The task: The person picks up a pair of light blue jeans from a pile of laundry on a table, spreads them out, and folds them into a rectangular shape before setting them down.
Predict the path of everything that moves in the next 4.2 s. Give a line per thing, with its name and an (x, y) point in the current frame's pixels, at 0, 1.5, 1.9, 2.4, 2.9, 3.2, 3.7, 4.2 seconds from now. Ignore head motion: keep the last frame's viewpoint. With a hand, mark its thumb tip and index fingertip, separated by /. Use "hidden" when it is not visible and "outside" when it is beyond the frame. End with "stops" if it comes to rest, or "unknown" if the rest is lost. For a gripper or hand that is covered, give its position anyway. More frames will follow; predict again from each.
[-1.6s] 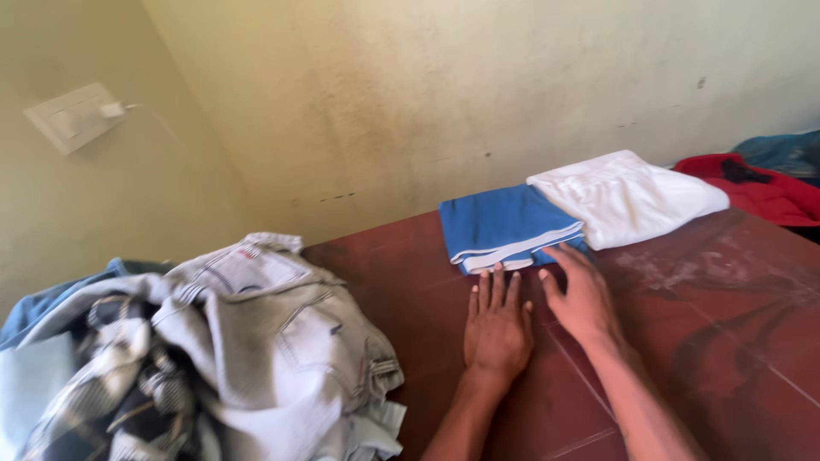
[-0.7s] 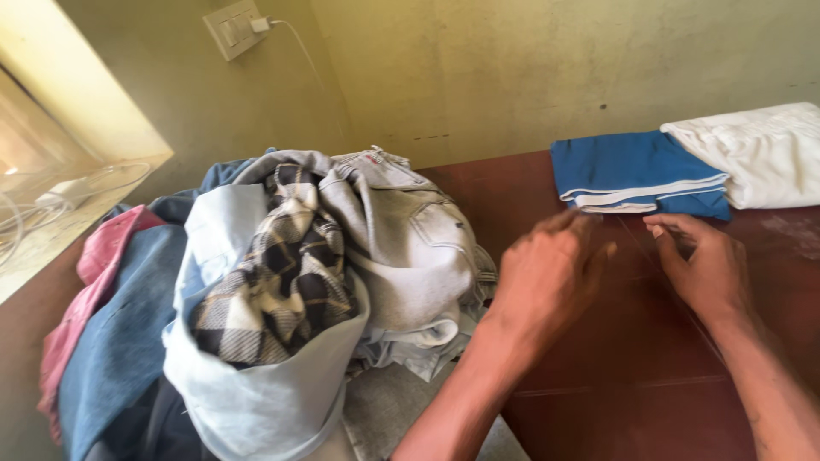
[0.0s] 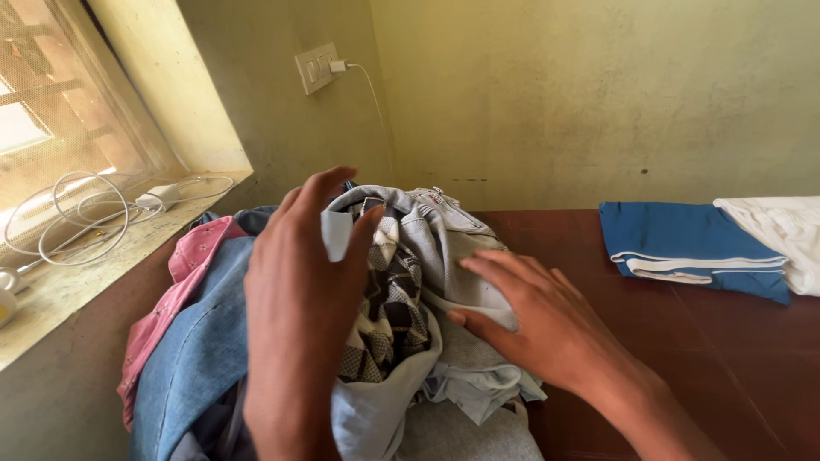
light blue ripped jeans: (455, 262) (518, 263) (556, 258) (557, 286) (551, 246) (542, 237) (514, 246) (551, 249)
black and white plaid shirt: (384, 307) (384, 307) (384, 307) (384, 307) (384, 307) (384, 307) (384, 307) (390, 332)
left hand: (376, 209)/(341, 170) (511, 246)/(478, 206) (519, 225)/(476, 180) (539, 220)/(520, 218) (499, 184)/(500, 168) (475, 164)/(476, 147) (437, 237)/(440, 187) (412, 310)/(391, 239)
right hand: (456, 311)/(465, 251) (548, 276)/(547, 261) (615, 227)/(636, 208) (613, 234)/(629, 205) (629, 268)/(610, 242) (562, 321)/(548, 279) (555, 220)/(538, 214) (655, 207)/(632, 193)

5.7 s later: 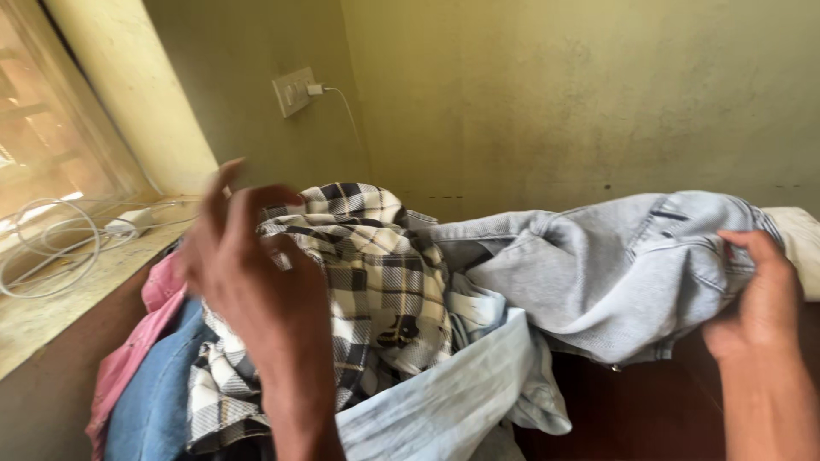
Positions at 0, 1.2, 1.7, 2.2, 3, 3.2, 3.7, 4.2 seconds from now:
light blue ripped jeans: (609, 275) (633, 264) (608, 303) (548, 349) (591, 183) (629, 127) (675, 100) (813, 137)
black and white plaid shirt: (359, 288) (283, 302) (310, 314) (310, 314) (333, 311) (322, 312) (297, 326) (277, 339)
pale blue shirt: (455, 384) (533, 364) stops
left hand: (252, 258)/(272, 205) (377, 239)/(355, 207) (479, 262)/(481, 244) (525, 265)/(515, 216) (497, 252)/(451, 166) (492, 260)/(414, 168) (443, 294)/(429, 264) (371, 302)/(368, 287)
right hand: (732, 233)/(722, 228) (757, 207)/(766, 195) (647, 229)/(682, 221) (541, 279)/(542, 237) (576, 88)/(560, 41) (632, 39)/outside (676, 110)/(661, 64) (638, 207)/(629, 172)

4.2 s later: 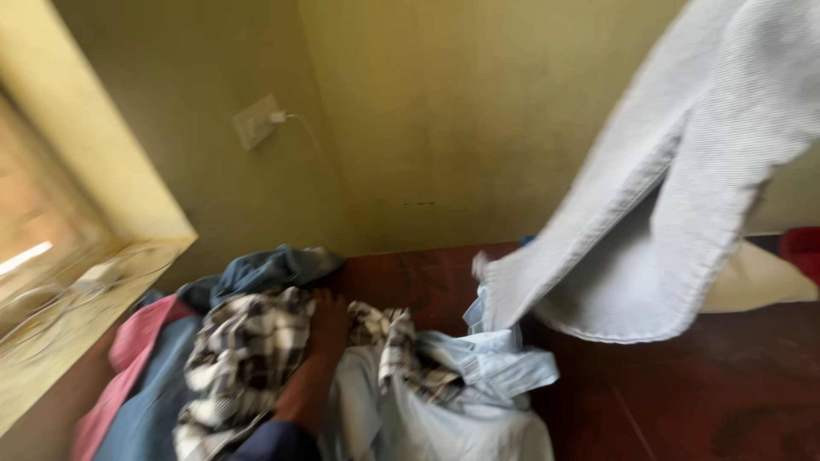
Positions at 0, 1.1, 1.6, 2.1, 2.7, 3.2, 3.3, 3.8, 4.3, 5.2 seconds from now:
light blue ripped jeans: (673, 192) (594, 408) (619, 374) (665, 413) (649, 425) (663, 436) (663, 437) (662, 422) (660, 426) (646, 397)
black and white plaid shirt: (250, 365) (301, 330) (370, 307) (370, 307) (370, 307) (370, 307) hidden hidden hidden hidden
pale blue shirt: (448, 403) (396, 374) (459, 334) stops
left hand: (340, 322)/(337, 308) (384, 359)/(367, 334) (637, 416)/(633, 370) (599, 406)/(604, 367) (673, 362)/(672, 332) (684, 378)/(684, 359) (676, 375)/(676, 355) (651, 357)/(652, 346) (647, 344)/(605, 323) (683, 312)/(671, 308)
right hand: (545, 248)/(537, 217) (632, 405)/(633, 374) (661, 432)/(704, 397) (801, 387)/(782, 377) outside outside outside outside outside outside/(789, 459)

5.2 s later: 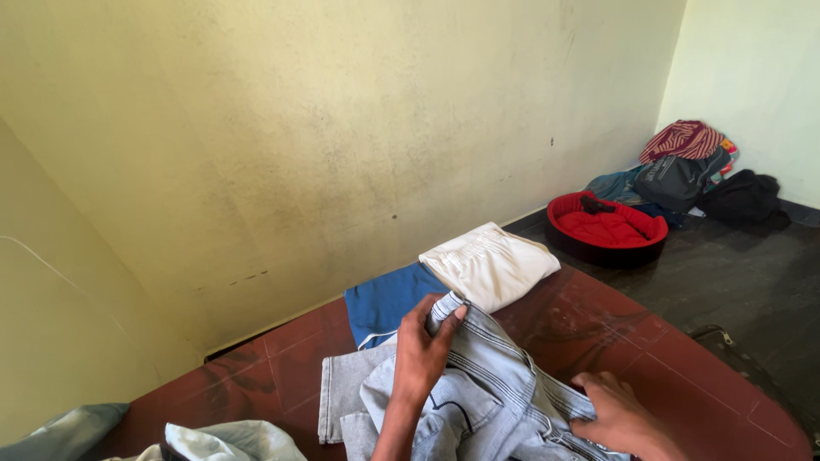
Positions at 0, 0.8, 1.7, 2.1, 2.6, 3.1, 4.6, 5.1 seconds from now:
light blue ripped jeans: (474, 391) (475, 362) (537, 369) (574, 401) (564, 398) (542, 398) (571, 402) (558, 405)
left hand: (463, 312)/(456, 309) (410, 267)/(405, 265) (630, 361)/(602, 352) outside (762, 460)/(716, 392) (627, 344)/(626, 343) (542, 404)/(519, 402) (544, 355)/(520, 349)
right hand: (576, 422)/(584, 378) (553, 330)/(562, 322) (634, 283)/(608, 274) (707, 322)/(670, 318) (626, 324)/(633, 302) (664, 370)/(660, 340) (559, 362)/(558, 340) (573, 372)/(571, 338)

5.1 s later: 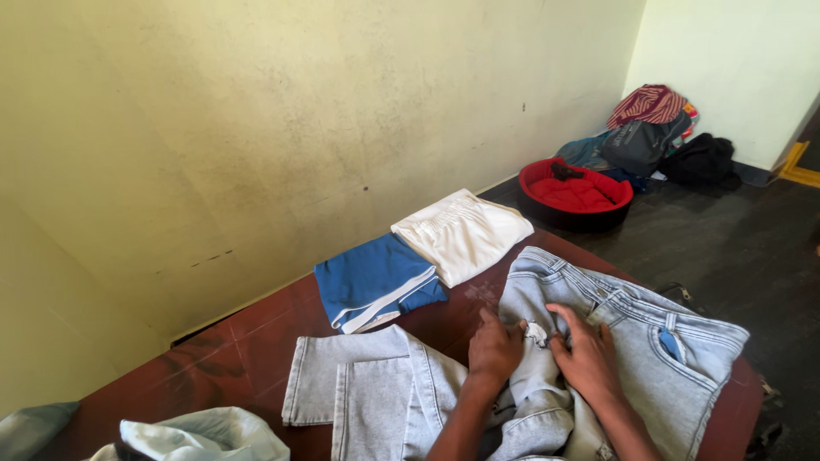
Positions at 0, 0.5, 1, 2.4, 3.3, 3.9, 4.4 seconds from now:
light blue ripped jeans: (538, 371) (548, 349) (545, 347) (533, 348) (539, 344) (543, 342) (529, 344)
left hand: (524, 323)/(499, 319) (527, 254)/(505, 240) (479, 292)/(489, 292) (446, 341)/(447, 336) (420, 339)/(377, 336) (405, 330)/(413, 314) (498, 374)/(477, 341)
right hand: (553, 339)/(550, 306) (577, 325)/(566, 299) (580, 326)/(575, 291) (520, 304)/(525, 284) (482, 327)/(491, 300) (492, 320)/(497, 295) (492, 320)/(496, 297)

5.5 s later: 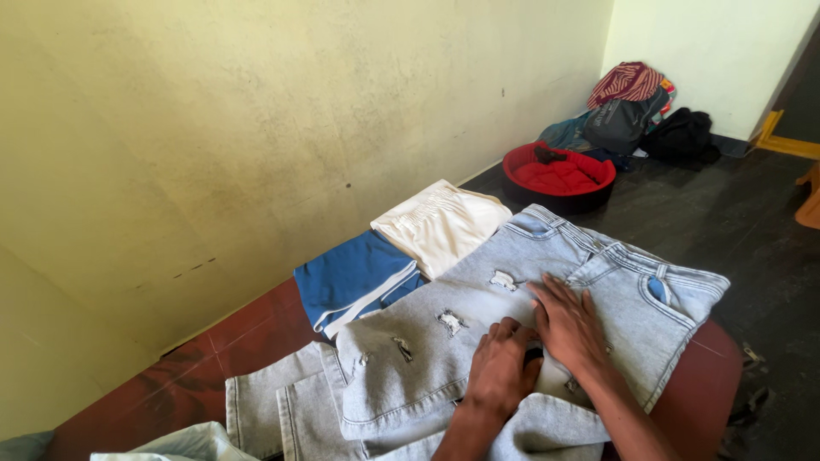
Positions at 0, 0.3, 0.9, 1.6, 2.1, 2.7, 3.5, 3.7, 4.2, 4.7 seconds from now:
light blue ripped jeans: (519, 320) (531, 331) (535, 337) (546, 330) (543, 335) (540, 336) (544, 334) (538, 341) (531, 341) (528, 353)
left hand: (538, 363)/(532, 333) (560, 372)/(549, 367) (574, 342)/(589, 364) (556, 387)/(533, 377) (535, 434)/(508, 432) (536, 445)/(504, 452) outside outside/(511, 445) (465, 447)/(498, 425) (387, 398)/(364, 404)
right hand: (537, 305)/(534, 283) (574, 316)/(574, 293) (607, 320)/(596, 295) (592, 342)/(589, 304) (620, 360)/(600, 325) (538, 371)/(533, 341) (559, 354)/(568, 358) (556, 352)/(565, 355) (538, 368)/(545, 361) (545, 359)/(552, 353)

